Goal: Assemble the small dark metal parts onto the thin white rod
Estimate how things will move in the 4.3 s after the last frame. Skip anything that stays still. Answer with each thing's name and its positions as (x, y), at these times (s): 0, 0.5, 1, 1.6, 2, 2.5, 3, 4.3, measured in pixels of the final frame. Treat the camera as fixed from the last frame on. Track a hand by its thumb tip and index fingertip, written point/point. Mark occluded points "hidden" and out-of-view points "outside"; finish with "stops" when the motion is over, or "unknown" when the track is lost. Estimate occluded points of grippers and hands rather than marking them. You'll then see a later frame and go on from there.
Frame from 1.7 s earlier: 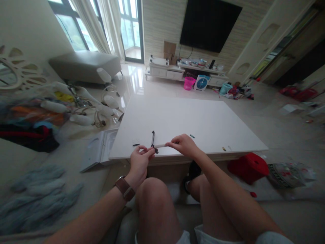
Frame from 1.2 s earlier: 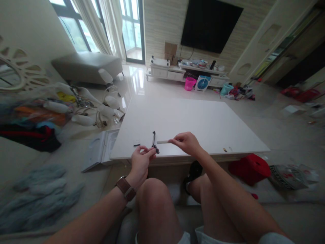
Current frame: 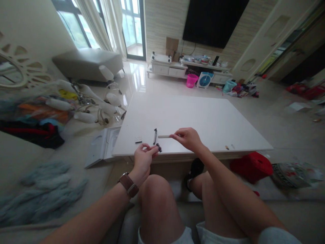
thin white rod with dark brush tip: (167, 136) (165, 144) (166, 144) (168, 141) (167, 144) (168, 137) (164, 148) (171, 135)
right hand: (168, 137)/(172, 141) (168, 142)/(174, 146) (167, 142)/(172, 145) (170, 140)/(174, 144) (170, 141)/(175, 144) (171, 139)/(175, 142) (169, 144)/(174, 147) (172, 137)/(176, 141)

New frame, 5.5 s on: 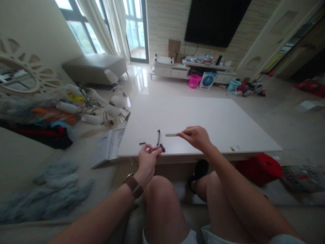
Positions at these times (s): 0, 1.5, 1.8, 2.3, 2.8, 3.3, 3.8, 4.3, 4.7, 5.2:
thin white rod with dark brush tip: (174, 135) (172, 145) (174, 140) (175, 144) (175, 146) (181, 135) (174, 139) (171, 135) stops
small dark metal part: (162, 148) (163, 150) (162, 148) (162, 148) (161, 148) (161, 148) (161, 149) (161, 149) (160, 149) (166, 135)
left hand: (163, 148)/(151, 149) (163, 150)/(152, 148) (162, 149)/(151, 148) (162, 149)/(151, 149) (163, 148)/(151, 149) (162, 148)/(151, 149) (161, 147)/(152, 149) (160, 146)/(151, 149) (160, 147)/(151, 149) (157, 143)/(154, 144)
right hand: (175, 137)/(178, 140) (170, 143)/(174, 146) (174, 138)/(178, 141) (172, 144)/(177, 147) (173, 143)/(178, 146) (183, 137)/(181, 136) (176, 142)/(176, 142) (169, 135)/(170, 136) (160, 155)/(156, 149) (168, 135)/(165, 133)

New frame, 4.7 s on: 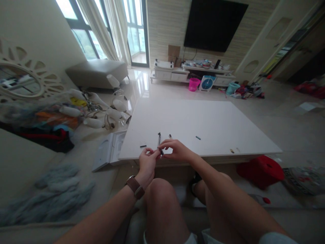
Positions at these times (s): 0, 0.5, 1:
small dark metal part: (161, 151) (166, 137) (162, 143)
left hand: (161, 149)/(152, 151) (158, 145)/(155, 147) (164, 145)/(165, 140)
right hand: (161, 157)/(157, 151) (168, 137)/(165, 136) (166, 138)/(163, 141)

